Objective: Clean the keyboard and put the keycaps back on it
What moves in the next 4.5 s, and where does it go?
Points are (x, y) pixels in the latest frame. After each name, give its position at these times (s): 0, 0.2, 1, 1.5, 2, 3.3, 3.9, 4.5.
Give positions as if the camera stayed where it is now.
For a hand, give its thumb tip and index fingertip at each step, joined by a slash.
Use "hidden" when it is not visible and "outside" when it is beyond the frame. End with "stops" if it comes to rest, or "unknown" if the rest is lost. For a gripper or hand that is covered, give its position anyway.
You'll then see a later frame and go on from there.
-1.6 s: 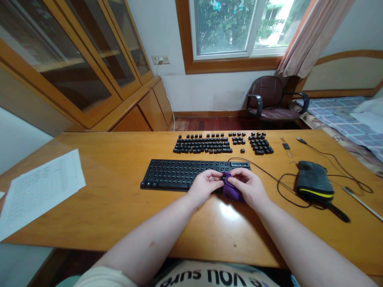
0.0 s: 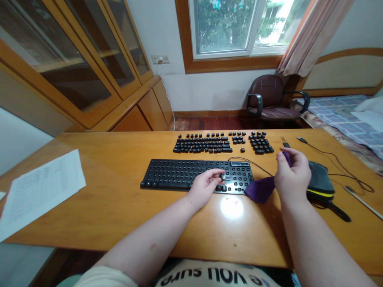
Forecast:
purple cloth: (263, 187) (271, 189) (276, 181) (276, 181) (276, 181) (276, 181) (276, 181) hidden
small black keycap: (223, 176) (224, 178) (228, 184) (228, 188) stops
wide black keycap: (259, 152) (259, 152) (259, 152) (259, 152) (259, 152) (259, 151) (258, 155) (235, 178)
left hand: (221, 179)/(224, 172) (223, 183)/(224, 176) (225, 188)/(227, 180) (227, 193)/(229, 185) (228, 191)/(229, 187) (227, 195)/(227, 187) (228, 192)/(228, 182) (228, 188)/(226, 182)
right hand: (278, 154)/(278, 150) (260, 161)/(264, 160) (232, 184)/(233, 182) (233, 190)/(232, 188) (233, 190)/(232, 189) (261, 157)/(258, 150) (256, 158)/(256, 155) (241, 178)/(238, 165)

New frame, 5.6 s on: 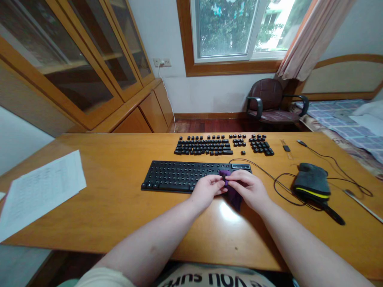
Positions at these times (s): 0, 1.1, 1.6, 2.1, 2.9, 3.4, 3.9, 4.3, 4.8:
left hand: (227, 181)/(226, 181) (227, 181)/(225, 184) (223, 184)/(222, 177) (228, 187)/(226, 179) (221, 185)/(225, 179) (224, 183)/(222, 174) (222, 181)/(218, 175) stops

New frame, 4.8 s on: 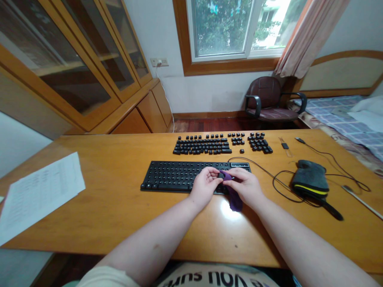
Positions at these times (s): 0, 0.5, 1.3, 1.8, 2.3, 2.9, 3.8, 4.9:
purple cloth: (233, 192) (231, 189) (229, 192) (226, 190) (263, 166) (282, 186) stops
wide black keycap: (221, 175) (221, 174) (220, 174) (220, 175) (221, 176) (226, 177) (246, 166) (235, 186)
left hand: (221, 180)/(217, 173) (223, 179)/(215, 175) (221, 178)/(218, 170) (221, 180)/(212, 177) (222, 178)/(224, 172) (223, 183)/(222, 175) (225, 195)/(223, 187) (229, 191)/(229, 184)
right hand: (224, 181)/(222, 173) (227, 176)/(228, 174) (228, 177)/(221, 172) (226, 181)/(219, 175) (273, 158)/(266, 149) (237, 180)/(232, 169) (247, 169)/(248, 168) (240, 188)/(238, 185)

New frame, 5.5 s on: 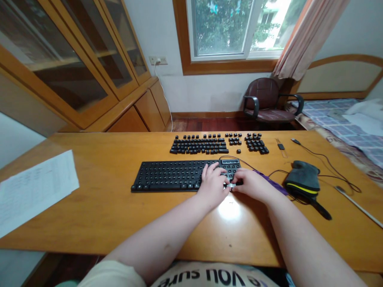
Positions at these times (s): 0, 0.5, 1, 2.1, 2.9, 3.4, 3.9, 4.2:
purple cloth: (274, 183) (274, 183) (274, 183) (274, 183) (262, 184) (242, 170) (238, 169) (230, 172)
small black keycap: (263, 152) (263, 152) (263, 152) (261, 157) (225, 171) stops
left hand: (229, 188)/(229, 187) (229, 189)/(229, 187) (230, 183)/(228, 185) (228, 180)/(228, 179) (225, 175)/(228, 170) (225, 176)/(224, 169) (226, 177)/(224, 171) (227, 178)/(225, 172)
right hand: (234, 188)/(235, 187) (233, 190)/(234, 187) (269, 157)/(269, 155) (259, 160)/(259, 158) (252, 169)/(258, 171) (241, 166)/(242, 164) (246, 163)/(247, 164) (236, 173)/(237, 175)

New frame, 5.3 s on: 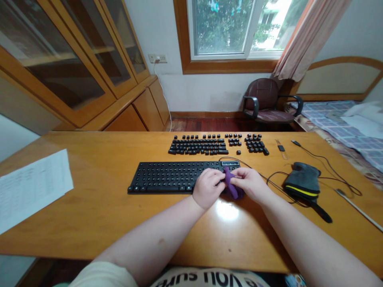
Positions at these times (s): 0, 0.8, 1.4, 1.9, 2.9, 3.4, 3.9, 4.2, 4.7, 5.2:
left hand: (226, 180)/(229, 177) (228, 179)/(230, 174) (224, 176)/(227, 170) (226, 179)/(227, 172) (230, 182)/(226, 174) (229, 179)/(227, 172) (226, 177)/(227, 171) (227, 180)/(226, 173) stops
right hand: (228, 180)/(229, 179) (232, 178)/(232, 178) (235, 170)/(231, 169) (230, 176)/(230, 176) (229, 180)/(231, 176) (229, 178)/(230, 175) (232, 173)/(229, 171) (228, 177)/(228, 175) stops

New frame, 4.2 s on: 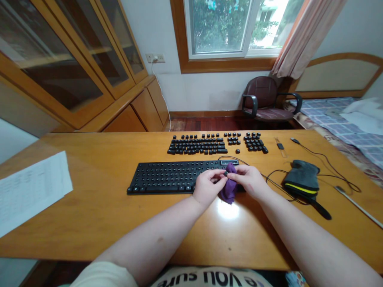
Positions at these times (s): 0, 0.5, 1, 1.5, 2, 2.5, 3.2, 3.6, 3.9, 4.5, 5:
purple cloth: (229, 185) (228, 185) (229, 185) (244, 176) (268, 161) (268, 161) (268, 161) (268, 161) (268, 161) (268, 161) (260, 171)
small black keycap: (226, 174) (225, 173) (224, 172) (223, 172) (226, 174) (228, 176) (236, 187) stops
left hand: (226, 179)/(225, 172) (225, 178)/(224, 171) (226, 179)/(226, 173) (224, 177)/(224, 170) (223, 179)/(227, 172) (227, 180)/(227, 169) (233, 191)/(233, 186) (233, 191)/(236, 188) (235, 193)/(237, 190) (235, 195)/(237, 190) (232, 188)/(236, 181)
right hand: (227, 176)/(227, 174) (227, 175)/(226, 174) (228, 175)/(227, 173) (252, 155)/(245, 156) (245, 169)/(241, 164) (234, 182)/(227, 177) (240, 189)/(239, 186) (240, 188)/(239, 187) (240, 190)/(238, 188) (238, 190)/(239, 187) (266, 152)/(272, 143)

